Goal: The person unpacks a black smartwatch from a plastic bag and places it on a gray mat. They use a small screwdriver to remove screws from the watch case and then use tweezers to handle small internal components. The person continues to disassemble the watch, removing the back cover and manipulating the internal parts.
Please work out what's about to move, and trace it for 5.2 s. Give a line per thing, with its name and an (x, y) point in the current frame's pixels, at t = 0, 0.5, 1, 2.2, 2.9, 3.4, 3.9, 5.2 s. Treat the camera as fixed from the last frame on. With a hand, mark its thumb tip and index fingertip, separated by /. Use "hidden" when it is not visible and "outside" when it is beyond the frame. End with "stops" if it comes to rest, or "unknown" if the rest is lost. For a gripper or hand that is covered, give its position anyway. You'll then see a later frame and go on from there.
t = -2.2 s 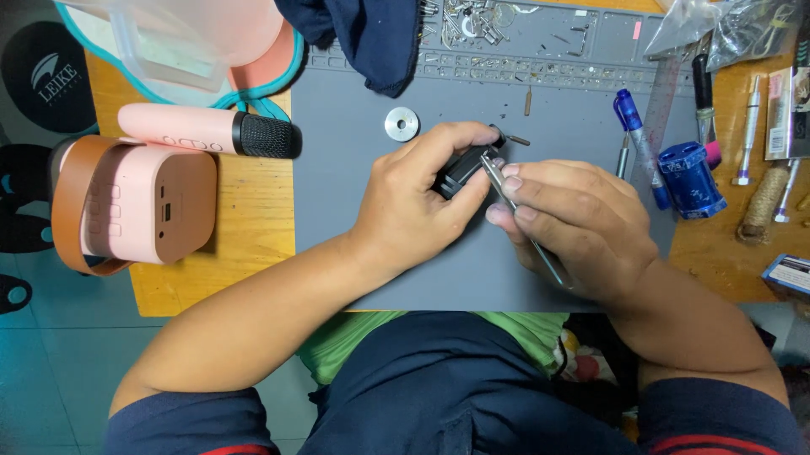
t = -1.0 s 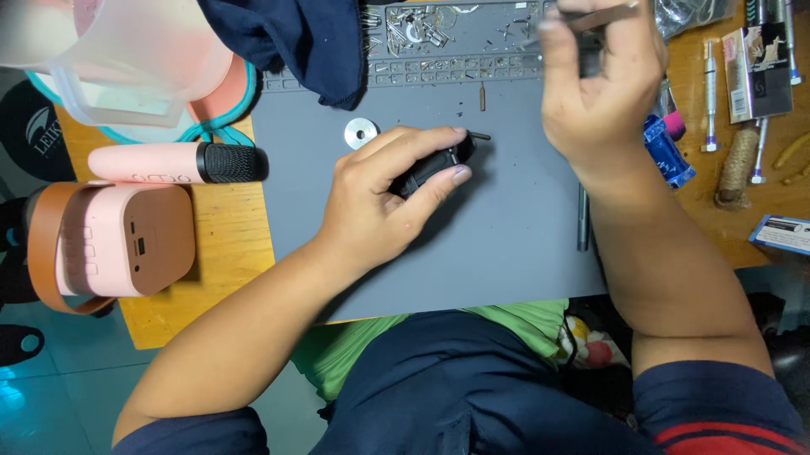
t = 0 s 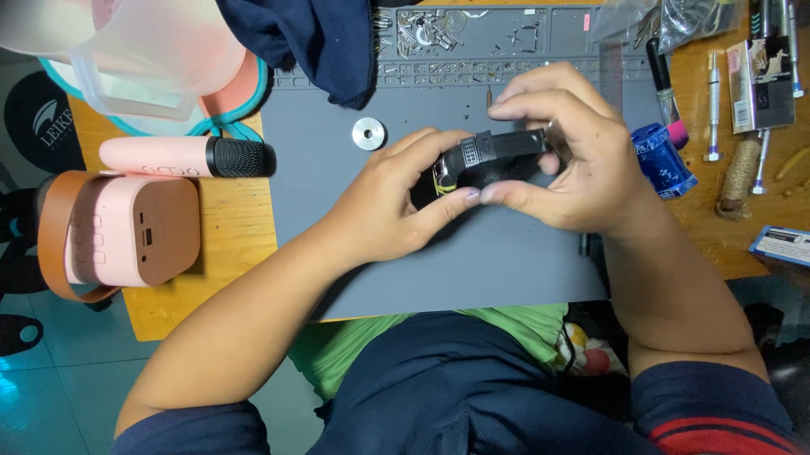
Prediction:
black watch with yellow bands: (445, 174) (444, 165) (405, 154) (423, 164) (452, 151) (449, 177) (445, 158) (445, 153)
short black watch strap half: (500, 149) (487, 144) (440, 105) hidden (481, 66) (488, 97) (462, 111) (461, 102)
metal tweezers: (557, 142) (554, 137) (515, 43) (549, 128) stops
dark gray pen-style screwdriver: (585, 240) (585, 240) (585, 240) (585, 240) (585, 240) (745, 188) (595, 177) (576, 199)
black watch clasp: (537, 142) (519, 131) (498, 29) (519, 24) stops
clear plastic ruler: (611, 78) (611, 78) (611, 78) (625, 112) (605, 101) stops
left hand: (468, 198)/(472, 144) (462, 182)/(462, 149) (393, 123)/(429, 113) (427, 136)/(422, 134) (460, 166)/(465, 75) (457, 188)/(471, 98) (454, 173)/(457, 101) (458, 165)/(458, 96)
right hand: (486, 193)/(499, 119) (503, 152)/(505, 114) (489, 53)/(491, 9) (637, 78)/(644, 84) (597, 167)/(619, 167) (756, 162)/outside (521, 179)/(519, 159) (488, 187)/(503, 160)

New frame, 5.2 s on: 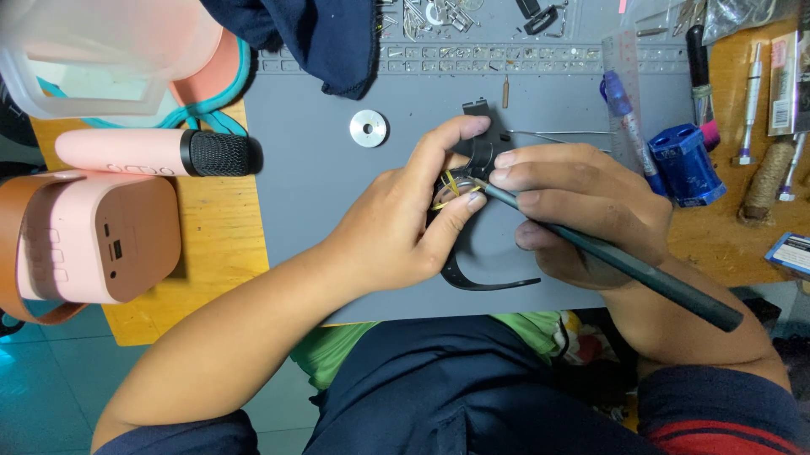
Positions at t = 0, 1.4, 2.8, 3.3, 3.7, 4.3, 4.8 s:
black watch with yellow bands: (457, 187) (457, 175) (446, 187) (449, 199) (449, 201) (451, 199) (389, 146)
short black watch strap half: (478, 129) (470, 123) (484, 144) (488, 151) (494, 154) (484, 188) (476, 214)
dark gray pen-style screwdriver: (607, 253) (561, 246) (593, 216) (609, 207) (630, 172) (630, 186) (556, 178)
left hand: (471, 201)/(475, 122) (466, 189)/(468, 117) (456, 197)/(482, 140) (457, 207)/(489, 152) (458, 213)/(497, 164) (469, 204)/(488, 184) (388, 128)/(413, 101)
right hand: (506, 231)/(526, 204) (489, 199)/(504, 195) (493, 200)/(517, 185) (497, 190)/(515, 188) (510, 178)/(525, 178) (527, 187)/(534, 160) (510, 197)/(523, 184)

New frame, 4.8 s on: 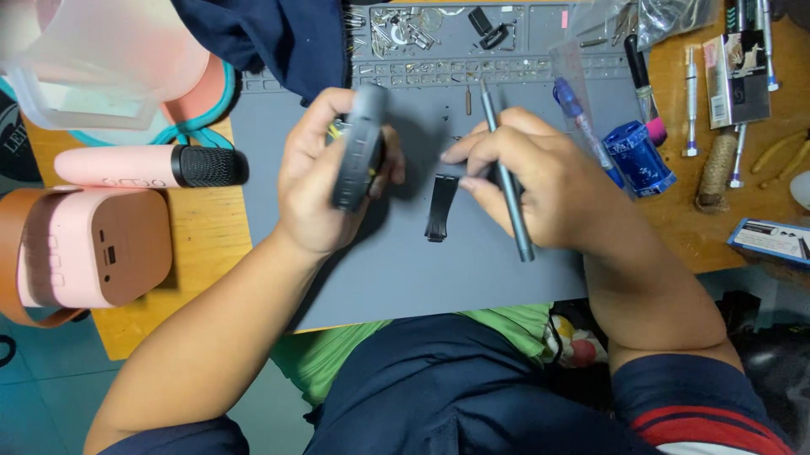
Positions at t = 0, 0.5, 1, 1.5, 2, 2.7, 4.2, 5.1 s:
black watch with yellow bands: (358, 149) (365, 153) (388, 189) (391, 186) (373, 179) (374, 184) stops
short black watch strap half: (442, 207) (441, 199) (454, 138) (408, 163) (386, 155) (392, 162) stops
dark gray pen-style screwdriver: (505, 171) (458, 209) (527, 173) (526, 179) (549, 209) (545, 225) (551, 237) (545, 241)
left hand: (356, 133)/(377, 111) (330, 125)/(375, 117) (404, 140)/(416, 187) (431, 170)/(447, 161) (421, 156)/(419, 132) (421, 168)/(428, 145) (426, 179)/(438, 161) (425, 179)/(435, 162)
right hand: (470, 191)/(478, 177) (450, 247)/(443, 218) (468, 180)/(508, 174) (457, 197)/(499, 185) (502, 199)/(502, 168) (484, 212)/(486, 193) (487, 219)/(489, 211) (480, 220)/(478, 222)

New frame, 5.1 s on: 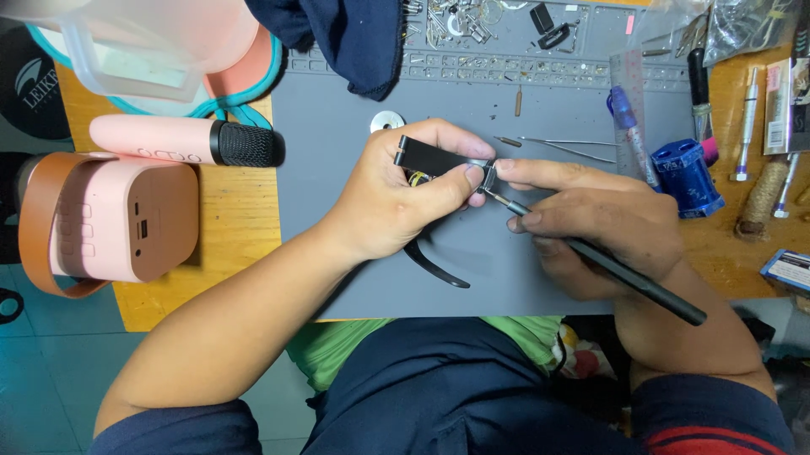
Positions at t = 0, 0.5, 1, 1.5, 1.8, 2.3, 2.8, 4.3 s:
black watch with yellow bands: (420, 181) (419, 181) (419, 182) (419, 184) (419, 183) (419, 183) (425, 193) (443, 193)
short black watch strap half: (442, 161) (443, 161) (442, 161) (441, 167) (441, 167) (440, 167) (435, 176) (456, 189)
dark gray pen-style screwdriver: (597, 257) (595, 255) (596, 255) (598, 256) (598, 256) (594, 258) (561, 270) (585, 174)
right hand: (527, 227)/(525, 229) (529, 233)/(528, 231) (527, 228)/(532, 230) (528, 227)/(533, 230) (527, 230)/(533, 234) (525, 230)/(528, 233) (514, 246)/(520, 232) (517, 175)/(546, 140)

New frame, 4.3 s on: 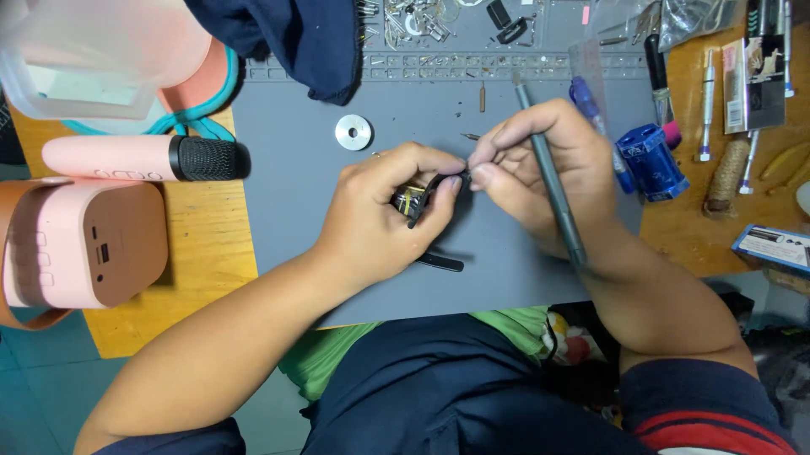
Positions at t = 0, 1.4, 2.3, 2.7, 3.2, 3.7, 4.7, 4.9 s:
black watch with yellow bands: (410, 200) (404, 201) (449, 254) (437, 239) (431, 144) (424, 126) (422, 165) (421, 167)
short black watch strap half: (430, 192) (419, 167) (415, 123) (413, 103) stops
dark gray pen-style screwdriver: (549, 171) (537, 174) (421, 134) (490, 113) (617, 176) (569, 205) (543, 230) (546, 224)
left hand: (449, 190)/(453, 171) (448, 174)/(436, 162) (486, 284)/(461, 277) (492, 257)/(453, 283) (437, 175)/(463, 117) (429, 147)/(413, 98) (446, 181)/(438, 134) (448, 182)/(437, 136)
right hand: (484, 175)/(508, 140) (465, 205)/(513, 171) (406, 137)/(396, 122) (444, 81)/(472, 68) (581, 168)/(560, 130) (511, 199)/(505, 162) (483, 205)/(488, 194) (482, 201)/(488, 188)

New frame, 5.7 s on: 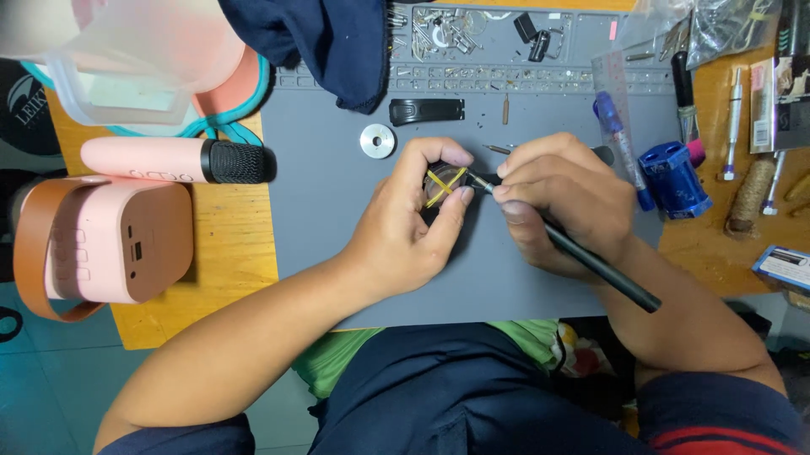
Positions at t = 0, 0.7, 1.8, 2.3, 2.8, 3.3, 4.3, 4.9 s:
black watch with yellow bands: (444, 186) (446, 184) (453, 198) (444, 188) (448, 191) (451, 198) (455, 202) (452, 195)
dark gray pen-style screwdriver: (564, 241) (582, 232) (590, 247) (557, 262) (552, 267) (575, 268) (590, 271) (588, 286)
left hand: (460, 197)/(459, 159) (464, 198)/(464, 158) (466, 211)/(474, 178) (467, 203)/(466, 162) (468, 206)/(469, 167) (470, 214)/(473, 175) (472, 220)/(477, 186) (477, 215)/(475, 174)
right hand: (499, 199)/(505, 202) (520, 188)/(522, 210) (520, 204)/(528, 222) (504, 216)/(504, 224) (500, 217)/(507, 224) (513, 213)/(518, 227) (522, 214)/(526, 234) (526, 219)/(530, 229)

